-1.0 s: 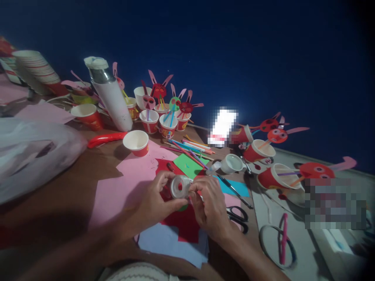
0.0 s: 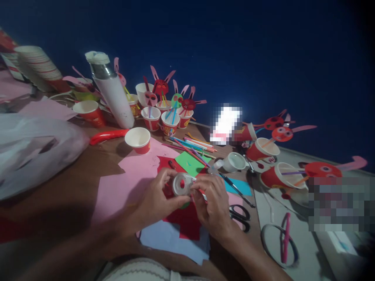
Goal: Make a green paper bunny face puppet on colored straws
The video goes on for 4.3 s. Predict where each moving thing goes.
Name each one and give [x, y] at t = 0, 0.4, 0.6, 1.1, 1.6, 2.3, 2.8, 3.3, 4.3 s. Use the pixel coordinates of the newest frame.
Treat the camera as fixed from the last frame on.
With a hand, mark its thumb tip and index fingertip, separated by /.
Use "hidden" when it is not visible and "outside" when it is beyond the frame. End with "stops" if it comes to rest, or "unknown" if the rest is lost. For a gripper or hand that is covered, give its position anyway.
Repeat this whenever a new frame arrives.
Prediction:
clear tape roll: [182, 185] [180, 185] [183, 185] [173, 184] [177, 192] [189, 204] [181, 193] [181, 197] [174, 195]
black-handled scissors: [237, 215] [237, 215] [237, 215] [237, 215] hidden hidden hidden hidden [225, 210]
left hand: [184, 195]/[178, 178] [184, 199]/[180, 166] [184, 199]/[184, 171] [179, 193]/[175, 177] [184, 198]/[183, 189] [187, 214]/[193, 196] [183, 200]/[186, 178] [182, 189]/[183, 187] [173, 169]/[168, 175]
right hand: [197, 190]/[192, 191] [198, 187]/[192, 190] [201, 186]/[195, 188] [201, 190]/[195, 194] [207, 188]/[202, 192] [207, 185]/[203, 189] [194, 184]/[193, 191] [188, 179]/[187, 184] [242, 214]/[228, 202]

